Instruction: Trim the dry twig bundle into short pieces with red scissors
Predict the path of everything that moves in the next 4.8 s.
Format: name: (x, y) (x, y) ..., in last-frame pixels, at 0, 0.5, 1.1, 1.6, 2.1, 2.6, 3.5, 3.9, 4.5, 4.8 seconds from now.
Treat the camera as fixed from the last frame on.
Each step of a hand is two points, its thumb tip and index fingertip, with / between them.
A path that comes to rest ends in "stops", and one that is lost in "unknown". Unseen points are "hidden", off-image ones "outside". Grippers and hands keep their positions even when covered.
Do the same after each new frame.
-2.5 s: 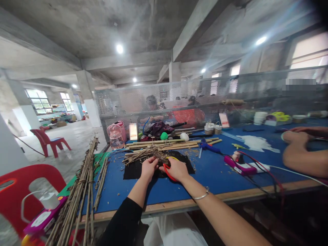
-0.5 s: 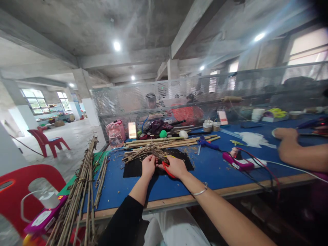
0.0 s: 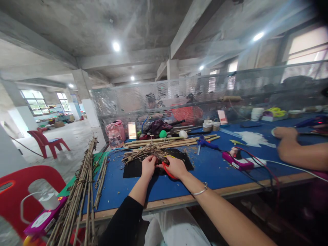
left hand: (157, 156)/(158, 159) (158, 156)/(159, 159) (156, 155)/(157, 158) (157, 155)/(158, 157) (157, 156)/(158, 158) (156, 155)/(158, 157) (155, 155)/(157, 157) (155, 156)/(156, 156) (154, 157)/(157, 160) (150, 154)/(151, 158)

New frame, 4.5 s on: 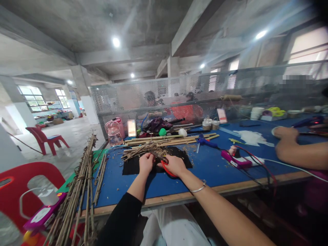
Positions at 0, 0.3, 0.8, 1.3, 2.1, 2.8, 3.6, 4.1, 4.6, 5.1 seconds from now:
red-handled scissors: (164, 164) (166, 163) (172, 152) (171, 153) (173, 151) (171, 155) (172, 151) (174, 150) (178, 149) (174, 149)
thin dry twig: hidden hidden hidden hidden (147, 139) hidden hidden (137, 159) stops
left hand: (154, 154)/(156, 157) (149, 152)/(151, 156) (145, 151)/(147, 151) (143, 150)/(144, 152) (146, 143)/(147, 143) unknown
right hand: (159, 163)/(166, 163) (160, 164)/(166, 159) (168, 152)/(172, 155) (167, 155)/(169, 156) (169, 151)/(172, 154) (166, 155)/(168, 155) (167, 158)/(169, 157) (168, 156)/(169, 155) (169, 150)/(171, 152) (167, 153)/(168, 154)

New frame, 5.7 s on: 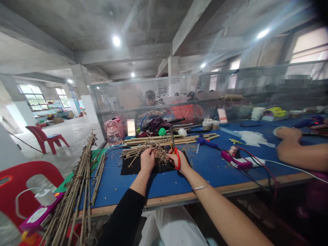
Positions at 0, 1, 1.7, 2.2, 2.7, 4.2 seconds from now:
red-handled scissors: (175, 150) (172, 151) (164, 151) stops
long thin dry twig: (155, 154) (159, 170) (161, 169) (165, 169) stops
left hand: (155, 151)/(157, 150) (159, 151)/(159, 150) stops
right hand: (167, 153)/(170, 153) (166, 152)/(168, 157) (157, 152)/(159, 157) (157, 156)/(160, 155) (158, 156)/(162, 157) (160, 153)/(164, 161)

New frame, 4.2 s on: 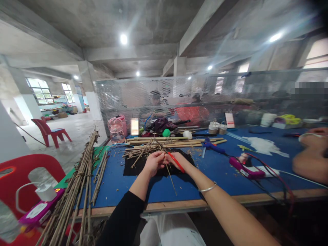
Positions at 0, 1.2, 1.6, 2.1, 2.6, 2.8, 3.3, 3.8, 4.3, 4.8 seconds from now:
red-handled scissors: (170, 154) (169, 158) (169, 158) (169, 158) (169, 158) (168, 158) (167, 159) (168, 161) stops
long thin dry twig: (169, 172) (169, 171) (168, 171) (168, 172) (168, 171) (169, 170) (168, 171) (168, 173) (163, 177) (163, 174)
right hand: (164, 156)/(168, 164) (164, 159)/(169, 159) (164, 160)/(168, 155) (163, 159)/(168, 159) (163, 160)/(167, 156) (163, 159)/(167, 156) (161, 161)/(166, 160) (163, 164)/(166, 159) (165, 160)/(171, 155) (164, 162)/(168, 156)

